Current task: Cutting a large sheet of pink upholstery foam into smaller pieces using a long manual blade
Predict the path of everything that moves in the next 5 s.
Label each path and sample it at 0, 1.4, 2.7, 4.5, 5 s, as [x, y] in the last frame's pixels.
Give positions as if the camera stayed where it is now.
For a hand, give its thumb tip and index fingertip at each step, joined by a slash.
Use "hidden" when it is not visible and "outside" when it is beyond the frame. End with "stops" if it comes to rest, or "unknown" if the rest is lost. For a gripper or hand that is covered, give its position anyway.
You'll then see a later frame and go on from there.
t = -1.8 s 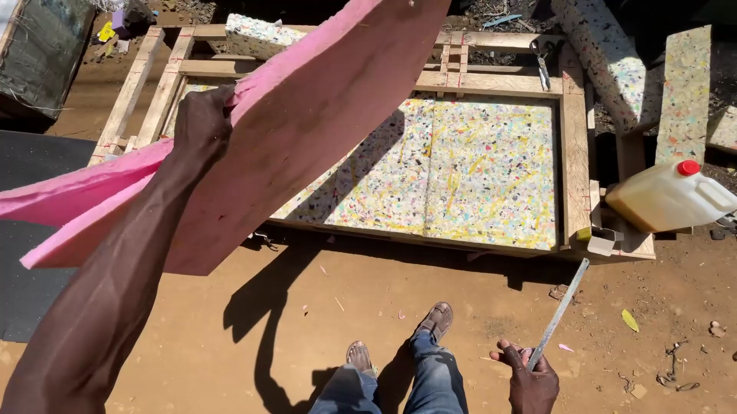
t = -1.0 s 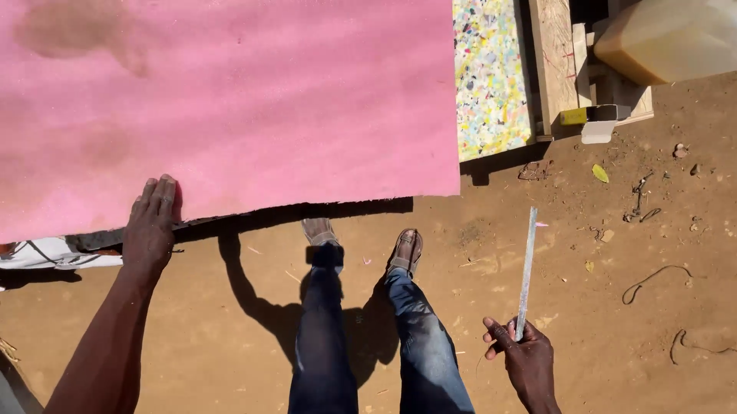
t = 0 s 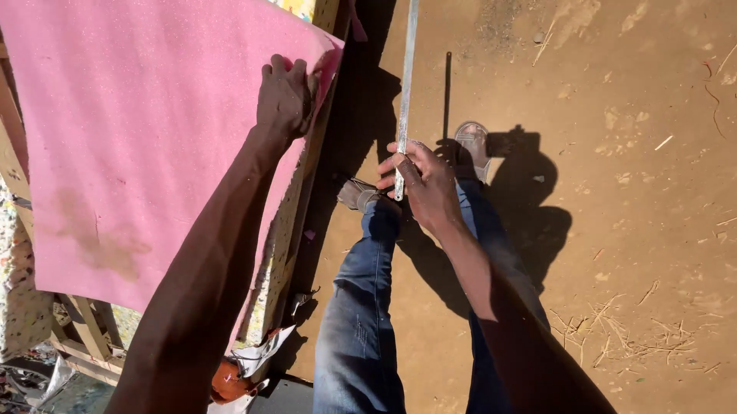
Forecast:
pink foam sheet: [167, 138] [128, 147] [150, 167] [173, 194] [173, 200]
long metal blade: [407, 92] [292, 97] [294, 193] [268, 210] [271, 211]
left hand: [310, 93]/[301, 78] [255, 63]/[257, 67] [277, 131]/[245, 110] [226, 147]/[228, 128] [224, 145]/[236, 123]
right hand: [394, 155]/[387, 148] [296, 124]/[293, 130] [300, 209]/[297, 212] [275, 237]/[277, 223] [277, 238]/[272, 223]

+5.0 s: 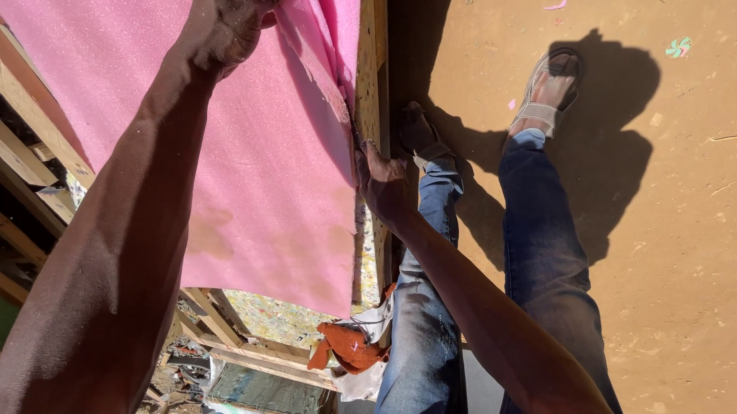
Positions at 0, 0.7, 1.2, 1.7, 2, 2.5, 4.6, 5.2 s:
pink foam sheet: [230, 115] [239, 121] [226, 108] [219, 114] [204, 107] [212, 147] [236, 187] [210, 176]
long metal blade: [356, 132] [379, 96] [317, 41] [357, 189] [362, 186] [356, 172] [361, 225] [328, 134]
left hand: [266, 8]/outside outside outside outside [356, 80]/[300, 71] [320, 118]/[308, 123] [300, 112]/[306, 118] [281, 114]/[273, 122]
right hand: [373, 166]/[361, 146] [401, 191]/[401, 181] [357, 112]/[354, 103] [385, 236]/[381, 218] [383, 229]/[388, 217] [386, 223]/[390, 221] [374, 255]/[374, 247] [345, 179]/[349, 160]

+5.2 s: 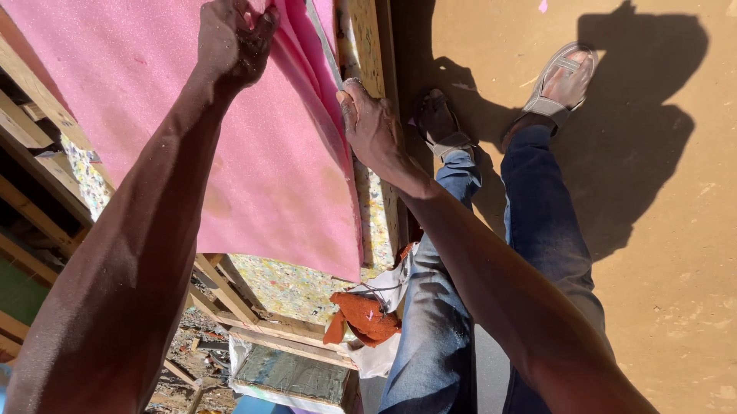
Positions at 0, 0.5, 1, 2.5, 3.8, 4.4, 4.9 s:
pink foam sheet: [179, 86] [175, 84] [177, 84] [182, 106] [176, 132] [142, 84] [99, 3]
long metal blade: [325, 46] [341, 137] [357, 178] [355, 196] [374, 244] [384, 237] outside
left hand: [259, 5]/[248, 12] [244, 12]/[242, 23] [311, 19]/[256, 4] [275, 88]/[262, 34] [272, 72]/[266, 47] [272, 87]/[258, 44] [329, 94]/[249, 43]
right hand: [348, 105]/[352, 81] [353, 172]/[354, 162] [366, 208]/[371, 199] [375, 218]/[362, 204] [402, 267]/[394, 253] [441, 257]/[448, 261] outside

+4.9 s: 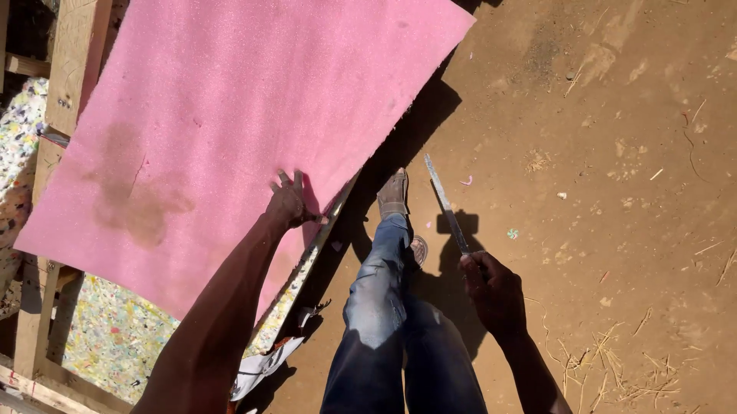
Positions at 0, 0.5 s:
pink foam sheet: [242, 121] [249, 100]
long metal blade: [446, 205] [411, 30]
left hand: [327, 226]/[294, 172] [339, 186]/[309, 176]
right hand: [463, 262]/[458, 272] [452, 81]/[446, 104]

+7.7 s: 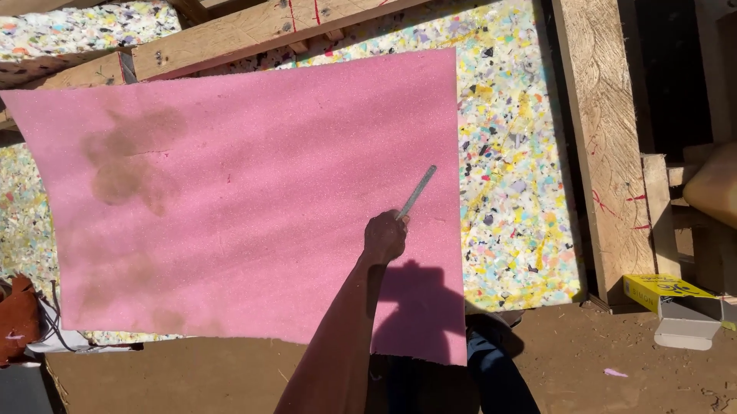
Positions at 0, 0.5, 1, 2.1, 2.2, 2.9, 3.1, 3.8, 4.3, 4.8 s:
pink foam sheet: [259, 201] [259, 201] [259, 201] [283, 175] [287, 171] [287, 167] [284, 175] [298, 179] [313, 177] [311, 178]
long metal blade: [417, 193] [418, 189] [410, 196] [529, 123] [484, 110] [454, 177] [459, 166] [463, 204] [440, 194] [441, 208]
left hand: [406, 221]/[404, 225] [406, 222]/[406, 222] [408, 219]/[407, 232] [435, 107]/[415, 116] [431, 106]/[416, 119] [417, 113]/[411, 128] [411, 117]/[415, 126] [455, 182]/[429, 188] [444, 179]/[431, 192] [442, 180]/[420, 190]

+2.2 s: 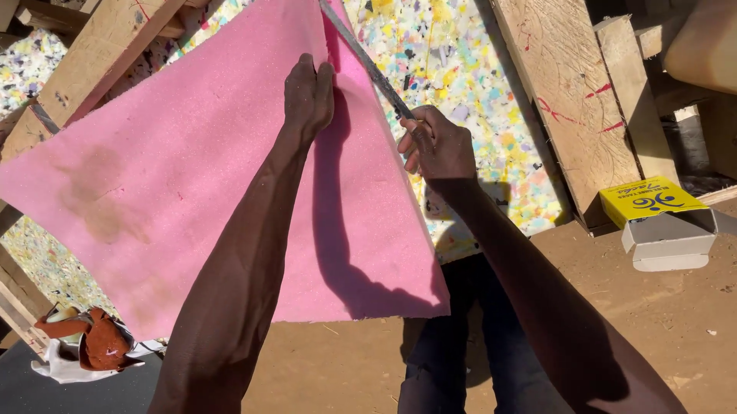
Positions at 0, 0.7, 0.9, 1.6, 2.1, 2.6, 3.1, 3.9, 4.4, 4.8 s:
pink foam sheet: [225, 178] [221, 176] [224, 183] [239, 182] [250, 177] [246, 180] [243, 176] [253, 189] [255, 199] [264, 206]
long metal blade: [364, 60] [390, 130] [382, 123] [405, 160] [387, 150] [391, 166] [423, 213] [440, 244] [419, 219] [431, 244]
left hand: [326, 62]/[317, 83] [309, 80]/[311, 99] [306, 86]/[323, 89] [390, 137]/[366, 151] [365, 145]/[361, 162] [362, 149]/[340, 168] [358, 150]/[345, 164] [438, 186]/[390, 212] [404, 211]/[378, 218] [401, 218]/[380, 227]
right hand: [408, 120]/[402, 125] [411, 152]/[415, 135] [390, 133]/[411, 146] [420, 176]/[427, 184] [434, 175]/[420, 171] [424, 205]/[423, 198] [441, 233]/[441, 234] [449, 264]/[453, 261] [443, 246]/[445, 242] [457, 281]/[465, 289]

